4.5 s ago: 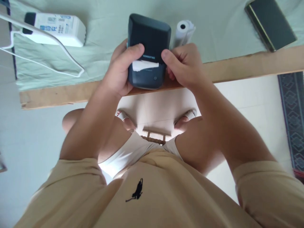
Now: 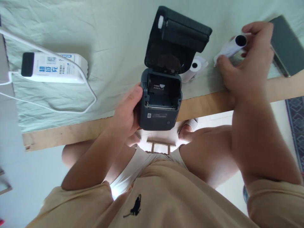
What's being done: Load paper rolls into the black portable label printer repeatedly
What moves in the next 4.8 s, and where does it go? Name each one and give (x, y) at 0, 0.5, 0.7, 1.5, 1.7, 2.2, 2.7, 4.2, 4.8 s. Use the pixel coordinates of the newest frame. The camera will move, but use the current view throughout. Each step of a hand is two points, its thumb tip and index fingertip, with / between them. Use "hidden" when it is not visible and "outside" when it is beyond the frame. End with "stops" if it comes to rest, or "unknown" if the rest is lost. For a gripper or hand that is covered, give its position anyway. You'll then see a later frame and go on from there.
thick white paper roll with small core: (192, 68) (191, 71) (194, 70) (194, 73) (194, 72) (194, 72) (194, 72) hidden (161, 92)
right hand: (222, 64)/(239, 31) (182, 81)/(181, 64) (186, 80)/(188, 59) (183, 82)/(188, 65) stops

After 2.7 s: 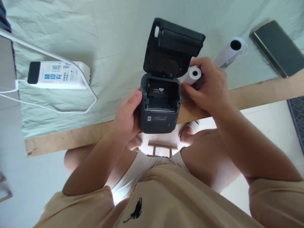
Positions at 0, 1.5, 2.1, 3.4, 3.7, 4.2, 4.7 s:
thick white paper roll with small core: (192, 75) hidden (159, 94) (161, 88) stops

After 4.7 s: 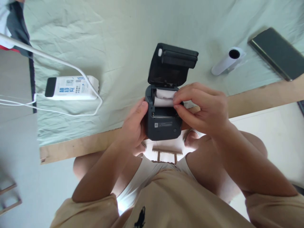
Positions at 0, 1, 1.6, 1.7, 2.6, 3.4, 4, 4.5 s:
thick white paper roll with small core: (164, 99) (165, 99) (165, 99) (165, 99) (165, 99) (167, 107) (169, 109) (204, 81)
right hand: (178, 104)/(175, 109) (179, 104)/(175, 110) (179, 104)/(175, 110) (179, 104)/(176, 110) (171, 100)/(164, 93) (170, 108)/(166, 106) (173, 111)/(164, 104) (195, 87)/(196, 71)

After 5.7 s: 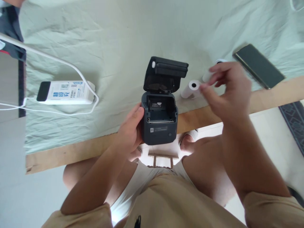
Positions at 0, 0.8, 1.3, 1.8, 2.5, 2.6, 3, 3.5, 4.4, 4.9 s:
thin white paper roll with wide black core: (214, 70) (217, 71) (220, 86) (160, 110) (160, 114) (160, 115) hidden hidden hidden hidden
left hand: (146, 102)/(153, 108) (146, 100)/(152, 109) (150, 104)/(153, 106) (155, 110)/(154, 106) (162, 128)/(150, 97) (163, 127)/(149, 97) (160, 118)/(153, 103) (160, 116)/(153, 102) (162, 113)/(153, 100) (159, 114)/(152, 101)
right hand: (199, 87)/(208, 73) (211, 79)/(213, 66) (202, 96)/(220, 76) (171, 108)/(168, 116) (180, 108)/(189, 81) (190, 108)/(194, 88) (168, 115)/(193, 123) (168, 115)/(191, 125) (168, 114)/(189, 122) (167, 114)/(188, 123)

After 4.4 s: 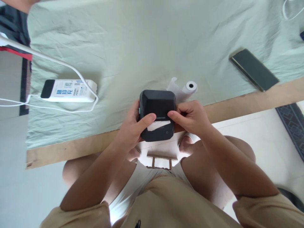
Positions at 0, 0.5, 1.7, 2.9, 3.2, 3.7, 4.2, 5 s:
black portable label printer: (157, 115) (157, 115) (156, 112) (156, 110) stops
thin white paper roll with wide black core: hidden hidden hidden (158, 110) (251, 53) (211, 76) (214, 71) (214, 71)
left hand: (160, 111)/(153, 99) (158, 112)/(152, 100) (138, 97)/(147, 99) (139, 97)/(148, 103) (137, 98)/(148, 102) stops
right hand: (166, 112)/(186, 121) (165, 112)/(186, 122) (166, 110)/(183, 121) (165, 114)/(160, 106) (241, 58)/(236, 50) (206, 82)/(213, 65) (185, 93)/(188, 77) (188, 95)/(186, 80)

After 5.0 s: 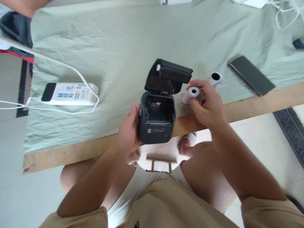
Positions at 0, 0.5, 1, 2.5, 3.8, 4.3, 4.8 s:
thick white paper roll with small core: (191, 95) (200, 87) (173, 108) hidden hidden (160, 112) (208, 86)
left hand: (137, 103)/(148, 108) (146, 105)/(151, 107) (155, 111)/(153, 106) (160, 127)/(146, 99) (143, 102)/(148, 105) (143, 102)/(149, 105) (138, 98)/(150, 105)
right hand: (189, 99)/(187, 84) (191, 96)/(202, 79) (171, 112)/(180, 110) (169, 117)/(169, 93) (168, 121)/(171, 100) (167, 107)/(165, 108) (195, 95)/(192, 80)

